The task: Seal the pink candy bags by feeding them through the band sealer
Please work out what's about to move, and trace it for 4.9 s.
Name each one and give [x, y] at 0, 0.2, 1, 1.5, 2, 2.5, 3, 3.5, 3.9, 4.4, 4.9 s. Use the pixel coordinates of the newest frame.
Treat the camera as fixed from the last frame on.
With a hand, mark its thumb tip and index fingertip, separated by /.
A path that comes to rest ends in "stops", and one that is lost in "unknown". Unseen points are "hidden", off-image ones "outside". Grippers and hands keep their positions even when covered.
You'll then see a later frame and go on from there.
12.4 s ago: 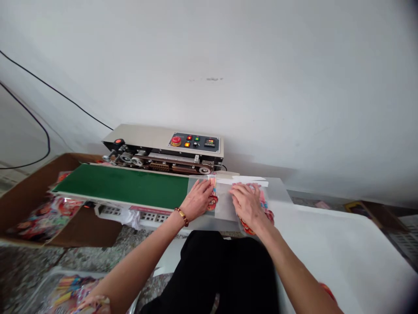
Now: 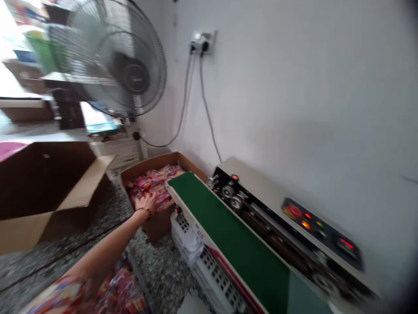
pink candy bag: hidden hidden outside outside outside [274, 269] [274, 269] [274, 269] hidden hidden hidden
pink candy bag: hidden hidden hidden hidden hidden outside outside [257, 247] [257, 247] [257, 247] hidden
pink candy bag: hidden hidden hidden hidden hidden hidden outside outside [307, 307] [255, 246] [255, 246]
pink candy bag: hidden hidden hidden hidden hidden hidden hidden hidden outside outside [277, 269]

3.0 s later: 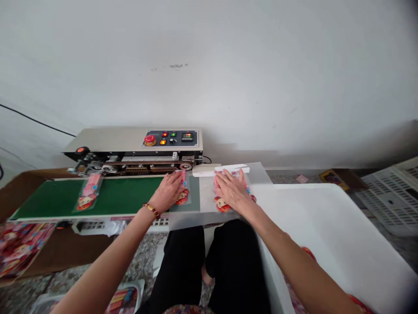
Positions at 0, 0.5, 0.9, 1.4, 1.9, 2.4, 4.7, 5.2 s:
pink candy bag: [182, 189] [124, 190] [124, 190] [124, 190] hidden hidden hidden hidden
pink candy bag: [221, 194] [206, 191] [177, 190] [120, 191] [120, 191] hidden hidden hidden
pink candy bag: hidden hidden [215, 193] [200, 190] [146, 189] [146, 189] hidden hidden
pink candy bag: hidden hidden hidden hidden [206, 190] [177, 188] hidden hidden
left hand: [181, 187]/[184, 178] [207, 191]/[208, 178] [178, 190]/[182, 178] [201, 191]/[204, 178] [185, 188]/[189, 181] [177, 191]/[180, 179] unknown
right hand: [216, 186]/[213, 180] [225, 181]/[221, 176] [208, 182]/[203, 177] [234, 186]/[229, 178] [205, 181]/[202, 173] [218, 190]/[213, 179] unknown

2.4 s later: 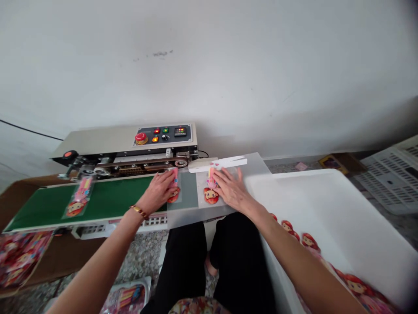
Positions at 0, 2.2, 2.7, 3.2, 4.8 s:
stack of pink candy bags: hidden hidden [343, 253] [263, 219] [217, 187]

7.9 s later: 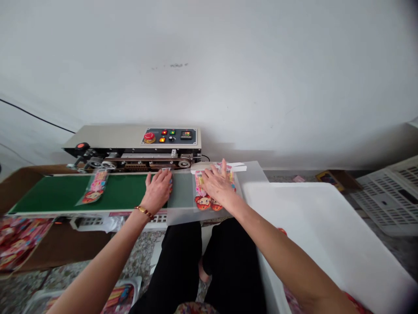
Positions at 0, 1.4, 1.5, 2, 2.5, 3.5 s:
stack of pink candy bags: [210, 190] [223, 188] [224, 189] [224, 184] [223, 185] [219, 185]
pink candy bag: [202, 190] [119, 185] [119, 185] [119, 185] hidden hidden
pink candy bag: hidden [198, 187] [190, 187] [136, 184] [136, 184] hidden
pink candy bag: hidden hidden hidden [207, 189] [198, 185] [104, 185]
left hand: [174, 183]/[178, 175] [198, 187]/[201, 175] [191, 186]/[194, 174] [182, 188]/[186, 181] [198, 188]/[203, 177] [193, 185]/[196, 173]
right hand: [201, 182]/[202, 178] [215, 177]/[210, 174] [219, 179]/[215, 176] [208, 178]/[203, 174] [215, 179]/[211, 174] [218, 182]/[215, 174]

